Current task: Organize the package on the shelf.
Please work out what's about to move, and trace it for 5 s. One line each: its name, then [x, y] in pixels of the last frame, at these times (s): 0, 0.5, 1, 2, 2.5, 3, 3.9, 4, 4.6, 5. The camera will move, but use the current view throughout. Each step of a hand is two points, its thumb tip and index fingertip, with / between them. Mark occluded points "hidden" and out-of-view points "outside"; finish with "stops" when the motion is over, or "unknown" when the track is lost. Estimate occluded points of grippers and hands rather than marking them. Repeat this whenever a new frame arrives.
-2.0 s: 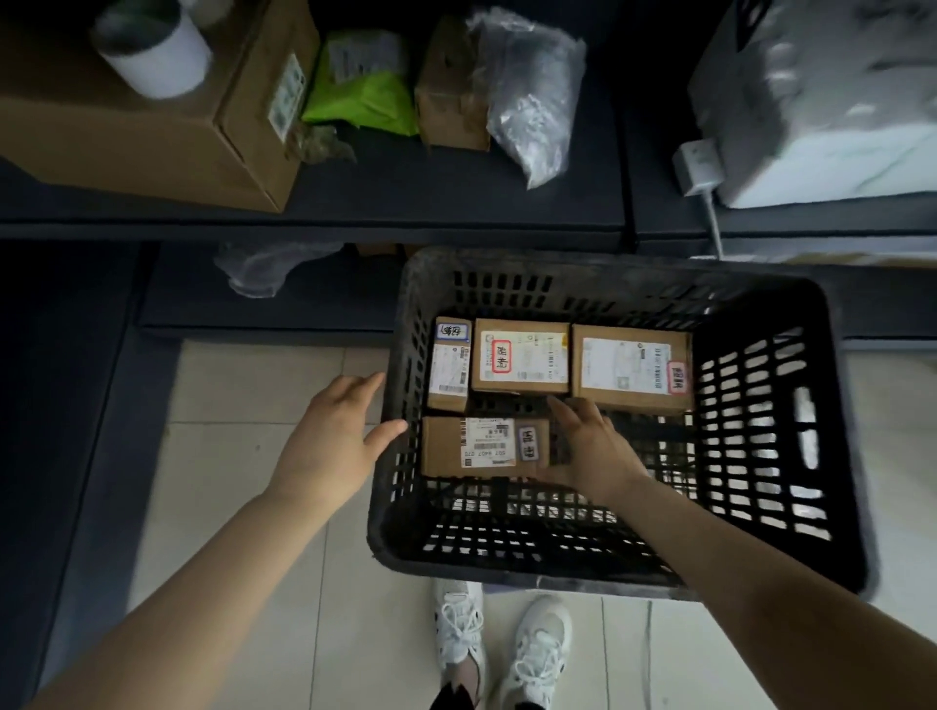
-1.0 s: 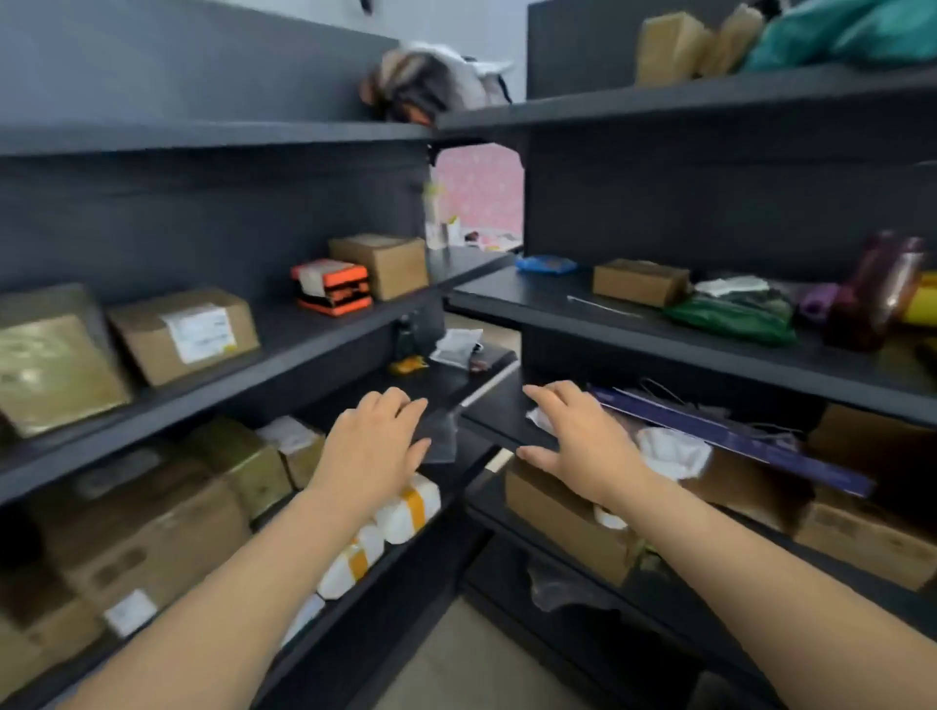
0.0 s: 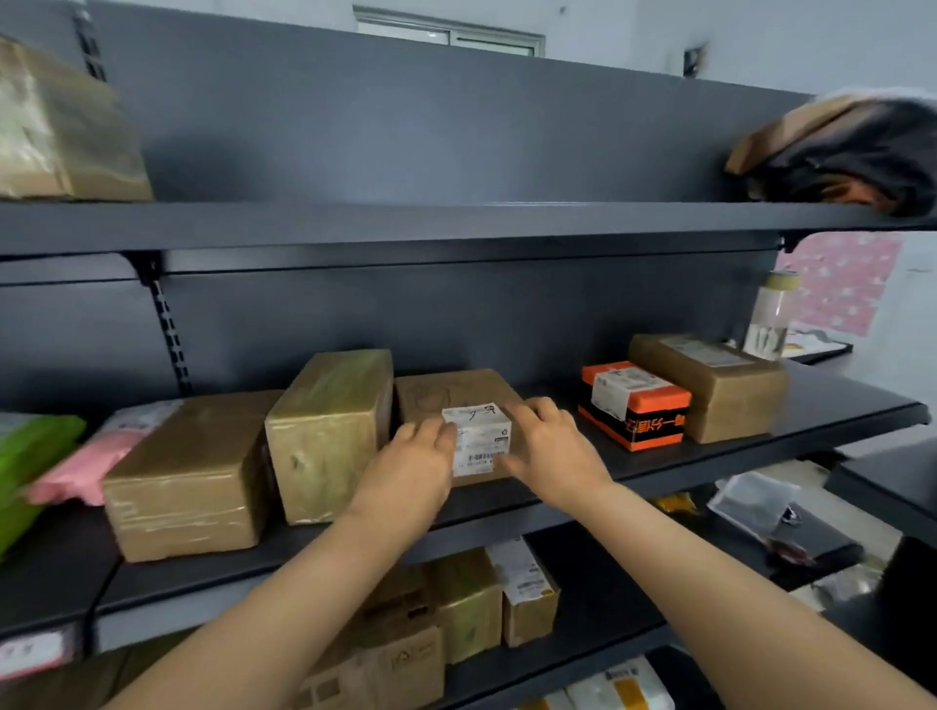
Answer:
cardboard box with scribble and folded label: [460, 422] [505, 419] [546, 414] [558, 420] stops
cardboard box wrapped in yellowish tape: [332, 429] [332, 429] [337, 439] [400, 428] [432, 430] [457, 431] stops
plain cardboard box with red-edged sticker: [193, 471] [193, 471] [193, 471] [193, 471] [193, 471] [193, 471] [239, 432] [239, 432] [271, 436] [278, 473]
left hand: [441, 465]/[451, 411] [463, 443]/[459, 419] [409, 402]/[360, 345] [353, 389]/[354, 406] [394, 410]/[398, 437] [253, 457]/[158, 429] [130, 444]/[143, 433] [129, 447]/[143, 437] [216, 544]/[164, 435] [207, 706]/[118, 473]
right hand: [494, 453]/[504, 400] [531, 418]/[544, 403] [466, 422]/[479, 397] [427, 430]/[436, 390] [437, 433]/[448, 388] [317, 471]/[306, 419] [272, 445]/[324, 403] [267, 441]/[317, 394] [278, 449]/[313, 424] [213, 560]/[333, 473]

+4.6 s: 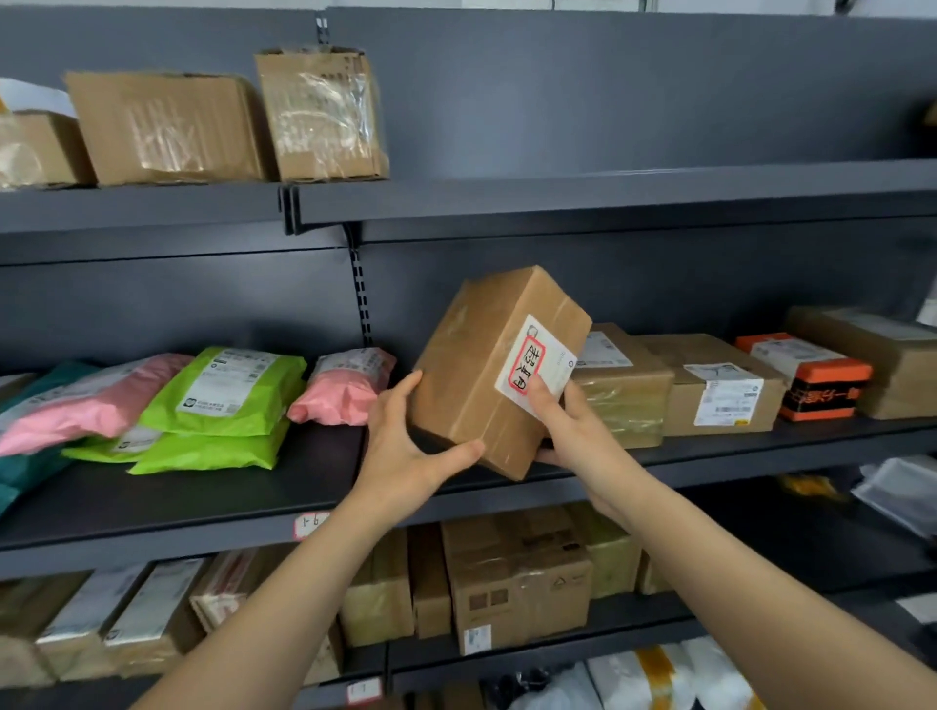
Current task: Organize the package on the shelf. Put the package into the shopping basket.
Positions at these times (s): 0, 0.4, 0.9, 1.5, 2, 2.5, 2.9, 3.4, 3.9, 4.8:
plain cardboard box with red-edged sticker: [498, 372] [525, 406] outside hidden hidden hidden hidden hidden hidden hidden
left hand: [486, 447]/[421, 366] [515, 553]/[435, 383] outside/[522, 509] unknown
right hand: [525, 378]/[533, 363] [512, 451]/[583, 398] outside/[689, 615] unknown

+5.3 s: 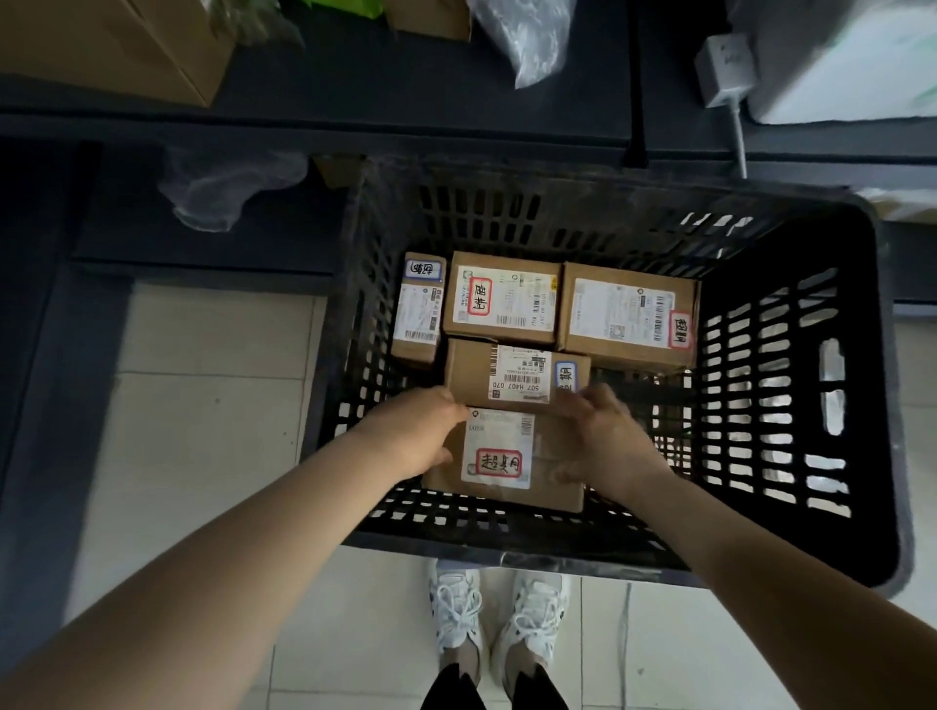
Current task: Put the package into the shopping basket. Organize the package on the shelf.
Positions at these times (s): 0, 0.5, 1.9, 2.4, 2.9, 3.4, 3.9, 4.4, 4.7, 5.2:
plain cardboard box with red-edged sticker: [505, 457] [453, 451] hidden hidden hidden hidden hidden hidden hidden hidden
left hand: [451, 451]/[474, 407] [419, 420]/[433, 401] unknown
right hand: [553, 474]/[558, 390] [515, 452]/[523, 459] unknown

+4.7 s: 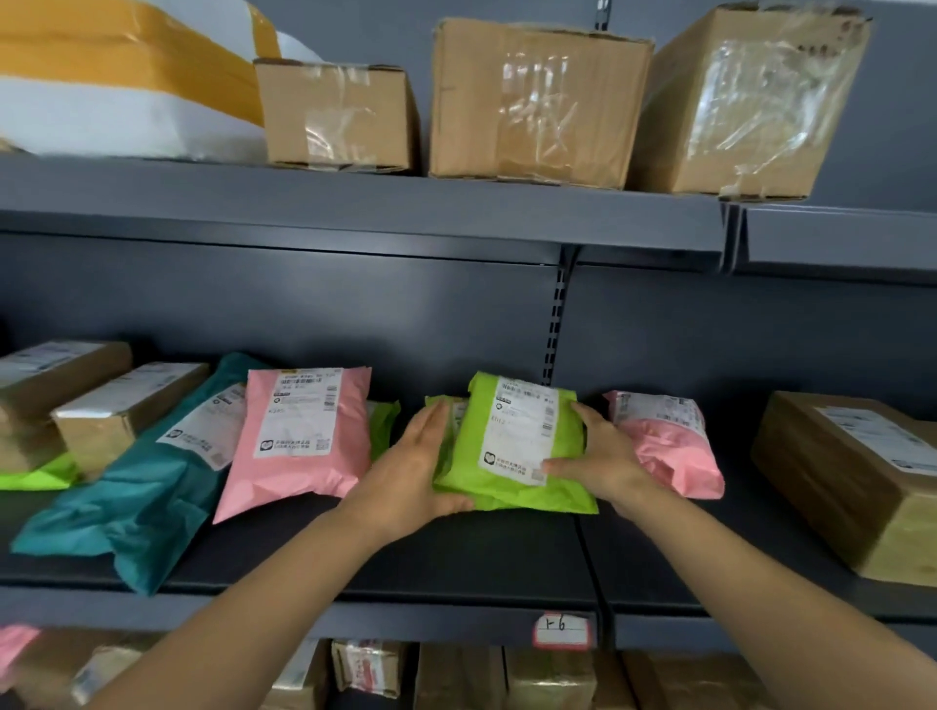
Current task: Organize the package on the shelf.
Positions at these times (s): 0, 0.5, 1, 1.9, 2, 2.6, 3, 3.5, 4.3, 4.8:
lime green mailer bag: [517, 444] [613, 434] [640, 438] [574, 426] stops
lime green mailer bag: [448, 447] [501, 444] [531, 456] [520, 406] [550, 395] [645, 481] [654, 476] stops
large pink mailer bag: [297, 438] [297, 438] [297, 438] [297, 438] [297, 438] [297, 438] [298, 436] [312, 441] [464, 431] [460, 408]
small lime green mailer bag: [381, 427] [381, 427] [381, 427] [381, 427] [381, 427] [381, 427] [381, 427] [364, 430] [338, 435] [349, 385]
left hand: [474, 501]/[446, 397] [484, 495]/[479, 437] [490, 498]/[499, 456] [478, 430]/[478, 397] [504, 427]/[509, 386] [633, 532]/[630, 472] [395, 441]/[387, 400] [281, 485]/[268, 438] [341, 480]/[352, 426] [328, 411]/[325, 409]
right hand: [542, 469]/[568, 403] [657, 439]/[652, 400] [703, 451]/[672, 416] [650, 433]/[647, 406] [648, 412]/[644, 398] [660, 456]/[653, 410] [464, 429]/[467, 384] [300, 456]/[350, 391] [499, 428]/[504, 391] [441, 404]/[456, 394]

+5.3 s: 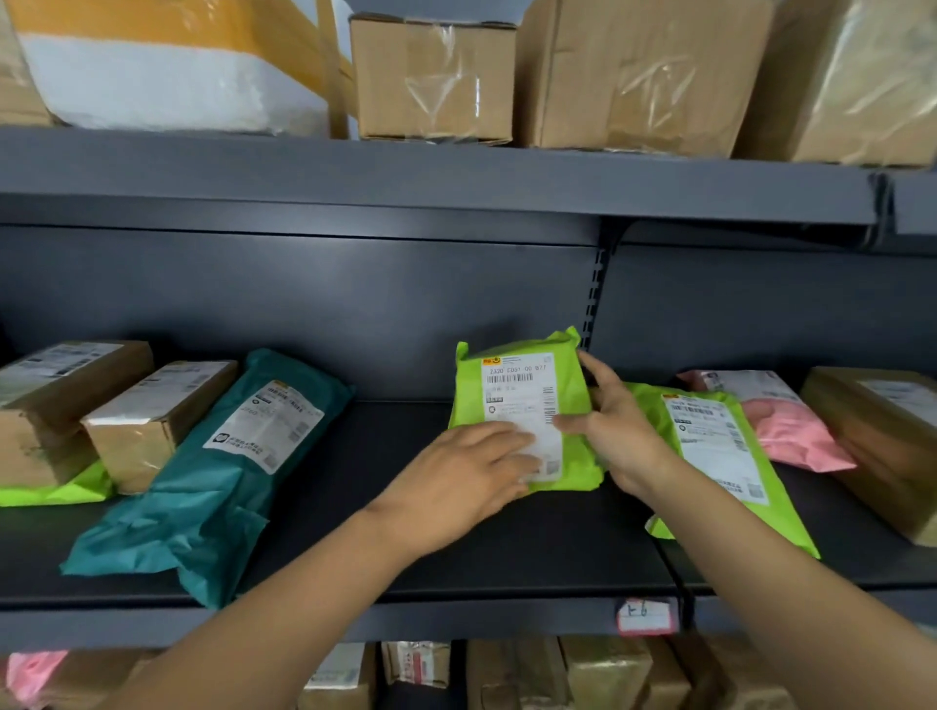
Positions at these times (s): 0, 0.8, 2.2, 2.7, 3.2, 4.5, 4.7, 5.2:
small lime green mailer bag: [523, 414] [551, 455] [519, 471] stops
teal mailer bag: [220, 471] [220, 471] [280, 485] [317, 484] [412, 471] [402, 464] stops
narrow cardboard box with white label: [158, 420] [158, 420] [158, 420] [169, 423] [270, 409] [327, 426] stops
cardboard box with green print: [61, 410] [61, 410] [61, 410] [61, 410] [61, 410] [25, 404] [16, 414] [43, 412]
left hand: [519, 487]/[528, 468] [512, 501]/[525, 447] [245, 501]/[255, 424] [208, 438]/[189, 387] [273, 490]/[252, 392] outside outside outside
right hand: [550, 428]/[567, 355] [535, 461]/[544, 387] [273, 444]/[303, 413] [276, 482]/[309, 431] [374, 452]/[403, 422] [107, 422]/[143, 351] outside/[31, 344] outside/[33, 368]

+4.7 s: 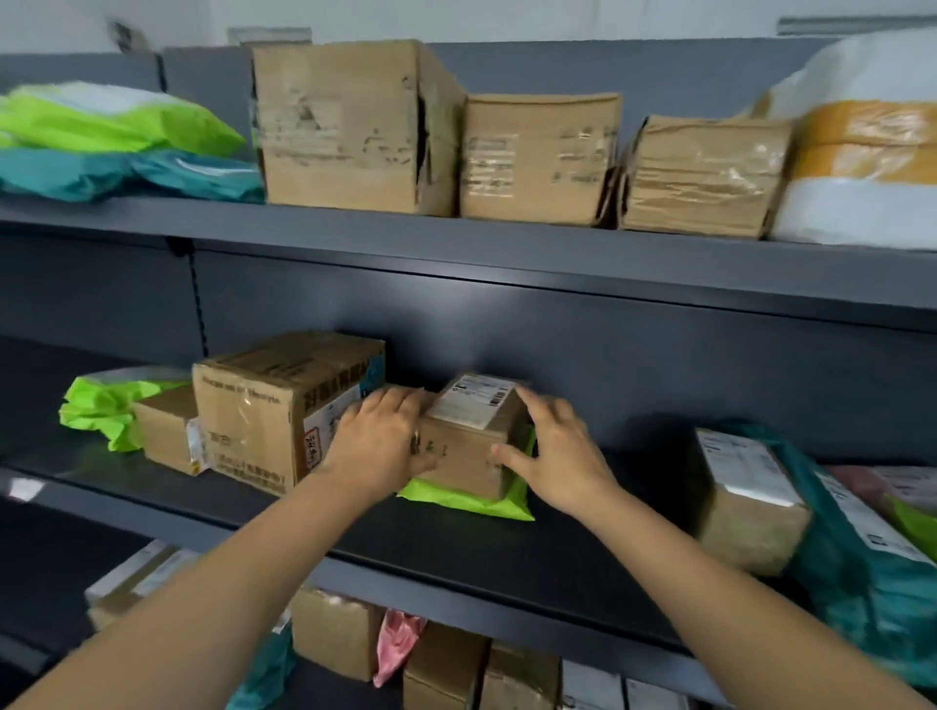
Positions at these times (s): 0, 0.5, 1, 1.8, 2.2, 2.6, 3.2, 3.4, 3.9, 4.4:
cardboard box with green print: [471, 432] [470, 430] [556, 413] [645, 480] stops
flat lime green mailer bag: [476, 495] [476, 495] [476, 495] [478, 460] [526, 467] [525, 467] [522, 475] stops
small cardboard box with red-edged sticker: [381, 430] [384, 422] [388, 426] [389, 428] [417, 443] [430, 446] [445, 434] [446, 447] [443, 446] [408, 453]
large printed cardboard box with blue patch: [290, 407] [290, 407] [290, 407] [290, 407] [290, 407] [290, 407] [290, 407] [290, 407] [302, 410] [317, 408]
left hand: [442, 454]/[427, 381] [427, 459]/[415, 422] [432, 452]/[413, 421] [416, 474]/[410, 418] [423, 454]/[416, 428] [427, 478]/[388, 406] [422, 427]/[383, 391] [423, 437]/[390, 401] [304, 387]/[255, 344] [307, 420]/[263, 355]
right hand: [490, 443]/[518, 381] [414, 429]/[481, 395] [526, 415]/[566, 387] [460, 509]/[458, 468] [495, 508]/[514, 477] [502, 510]/[515, 476] [487, 479]/[510, 378] [487, 487]/[485, 383] [463, 485]/[488, 393] [411, 481]/[465, 407]

